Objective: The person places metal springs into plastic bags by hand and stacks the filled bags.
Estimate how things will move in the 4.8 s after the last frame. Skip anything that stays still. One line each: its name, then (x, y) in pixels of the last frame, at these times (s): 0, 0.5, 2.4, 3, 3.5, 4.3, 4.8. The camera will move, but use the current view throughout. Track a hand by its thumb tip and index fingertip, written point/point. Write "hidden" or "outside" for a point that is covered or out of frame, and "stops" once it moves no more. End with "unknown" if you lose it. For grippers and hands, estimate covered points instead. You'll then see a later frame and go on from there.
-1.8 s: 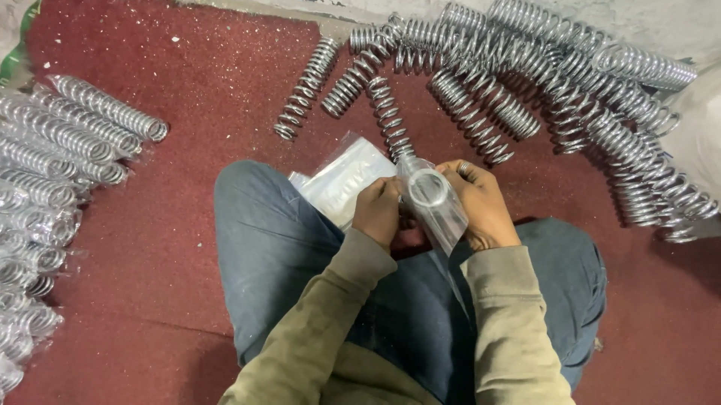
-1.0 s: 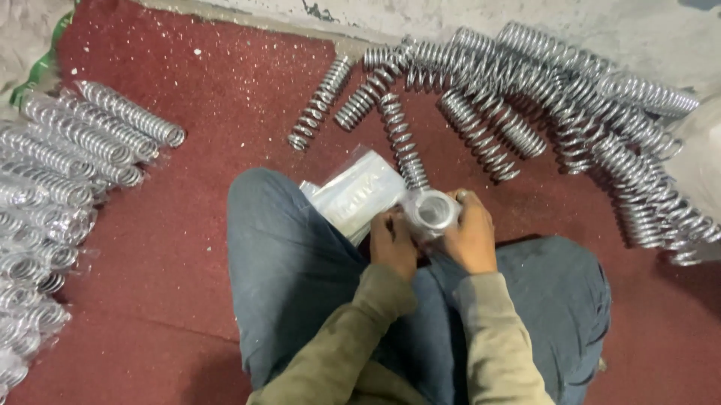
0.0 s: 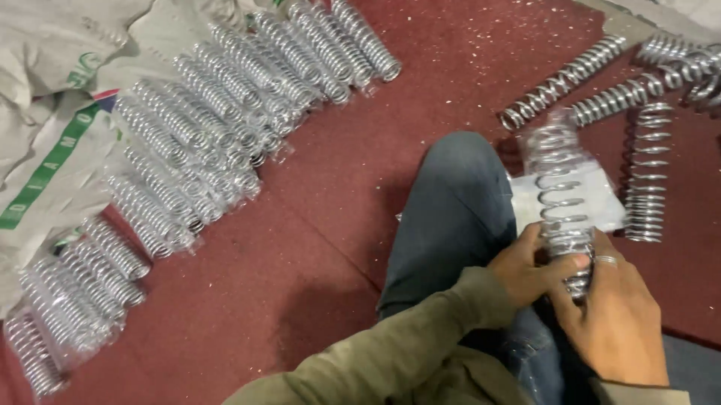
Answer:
chrome coil spring: (561, 202) (160, 42) hidden hidden hidden hidden hidden
chrome coil spring: (648, 171) (648, 171) (648, 171) (648, 171) (663, 176) (690, 186) (663, 261)
clear plastic bag: (559, 194) (161, 42) hidden hidden hidden hidden hidden
bagged chrome spring: (367, 39) (367, 39) (367, 39) (287, 89) (258, 108) stops
left hand: (581, 258)/(565, 231) (218, 79)/(149, 63) (221, 145)/(220, 145) (293, 91)/(294, 90) (210, 155)/(210, 147) (541, 173)/(527, 156) (604, 138)/(620, 132)
right hand: (553, 277)/(600, 229) (438, 253)/(437, 219) (341, 153)/(335, 130) (345, 152)/(338, 127) (347, 158)/(339, 135) (659, 197)/(685, 198) (618, 257)/(672, 242)

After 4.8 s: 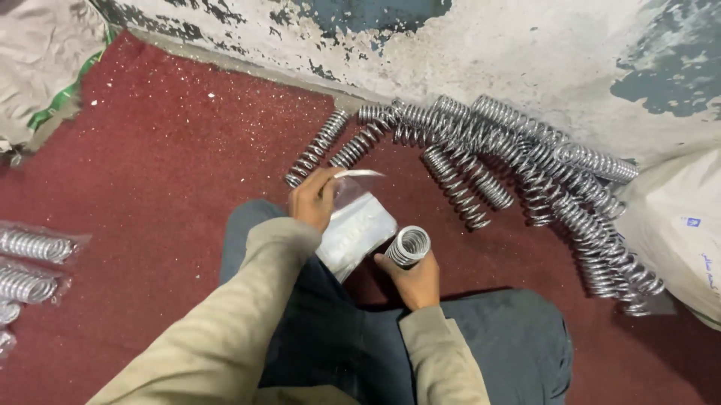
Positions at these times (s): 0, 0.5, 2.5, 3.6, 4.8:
chrome coil spring: (406, 249) (411, 249) outside hidden hidden
chrome coil spring: (455, 187) (455, 187) (461, 186) (412, 252) (412, 252)
clear plastic bag: (351, 187) (408, 360) outside hidden hidden
clear plastic bag: hidden hidden hidden (377, 232) (369, 281)
left hand: (339, 180)/(346, 174) (414, 315)/(421, 303) outside (387, 221)/(381, 203) (403, 247)/(403, 261)
right hand: (379, 258)/(407, 234) (433, 305)/(438, 312) (469, 240)/(477, 211) (404, 213)/(415, 198) (421, 252)/(419, 259)

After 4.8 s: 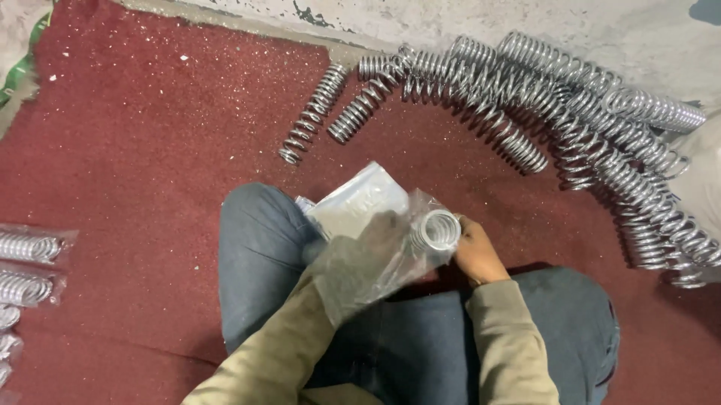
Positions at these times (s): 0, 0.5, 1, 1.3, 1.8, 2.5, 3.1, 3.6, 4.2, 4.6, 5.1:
chrome coil spring: (431, 233) (437, 235) (75, 194) outside hidden hidden hidden hidden hidden hidden hidden
chrome coil spring: (363, 105) (363, 105) (363, 105) (370, 98) (432, 237) (440, 234) (440, 234) (436, 228) (155, 160) outside hidden
chrome coil spring: hidden hidden hidden hidden (448, 118) (448, 118) (448, 118) (448, 118) (448, 118) (455, 125) (464, 181)
clear plastic bag: (381, 259) (449, 225) (82, 195) outside hidden hidden hidden hidden hidden hidden hidden
clear plastic bag: hidden hidden hidden hidden (363, 198) (434, 335) (451, 277) (439, 219) (169, 158) outside hidden
left hand: (417, 220)/(418, 234) (425, 254)/(421, 221) (103, 234)/(100, 240) outside (349, 178)/(345, 174) (428, 290)/(434, 271) (423, 202)/(425, 216) (399, 236)/(403, 215) (179, 201)/(171, 200) outside (359, 184)/(349, 176)
right hand: (437, 225)/(435, 231) (448, 266)/(445, 234) (378, 142)/(390, 133) (355, 100)/(384, 103) (395, 241)/(410, 221) (468, 272)/(468, 278) (464, 213)/(461, 220) (434, 247)/(436, 235) (455, 221)/(453, 201) (458, 144)/(478, 106) (457, 194)/(489, 158)

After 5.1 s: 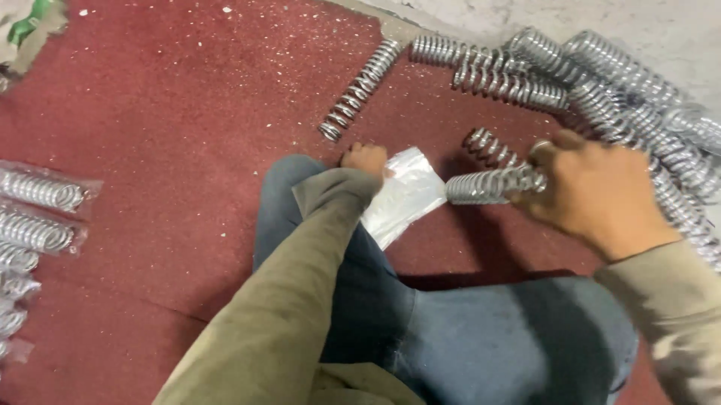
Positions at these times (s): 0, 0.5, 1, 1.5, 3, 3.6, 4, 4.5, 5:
chrome coil spring: (501, 185) (479, 220) (479, 220) (479, 220) outside hidden hidden hidden hidden
chrome coil spring: (496, 152) (496, 152) (496, 152) (496, 152) (509, 186) (487, 230) (491, 237) stops
clear plastic bag: (400, 194) (428, 231) (478, 370) (512, 250) outside hidden hidden hidden hidden
clear plastic bag: hidden hidden hidden hidden hidden (397, 184) (492, 257) (494, 374) (469, 317)
left hand: (385, 172)/(375, 162) (439, 190)/(441, 174) (465, 296)/(472, 307) (470, 187)/(463, 200) outside (379, 159)/(377, 158) (499, 245)/(460, 244) (482, 317)/(482, 321) (492, 238)/(489, 244)
right hand: (499, 199)/(537, 166) (459, 225)/(510, 180) (518, 292)/(512, 301) (510, 202)/(502, 204) (477, 192)/(509, 159) (464, 238)/(490, 220) (542, 220)/(547, 221) (531, 306)/(527, 313) (523, 263)/(519, 269)

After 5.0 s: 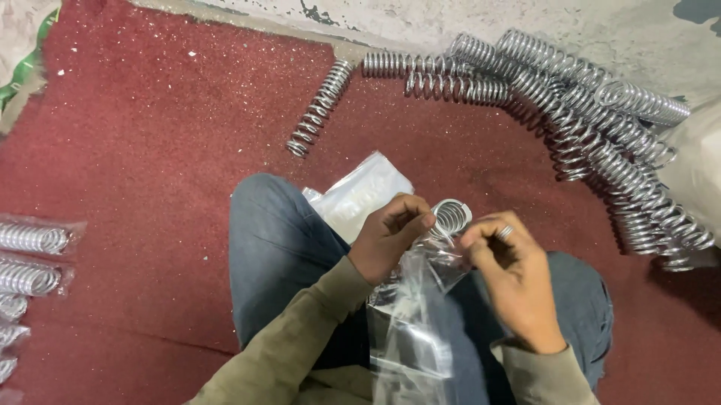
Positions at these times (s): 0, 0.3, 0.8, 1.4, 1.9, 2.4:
clear plastic bag: (422, 292) (453, 228) (451, 188) (443, 208) (435, 206) (446, 211)
left hand: (432, 216)/(433, 223) (424, 191)/(427, 203) (418, 201)/(417, 218) (419, 208)/(422, 213) (406, 221)/(399, 227) (419, 244)/(418, 207)
right hand: (463, 235)/(461, 242) (450, 217)/(450, 213) (494, 236)/(481, 223) (468, 245)/(473, 237) (452, 230)/(455, 225) (448, 248)/(455, 226)

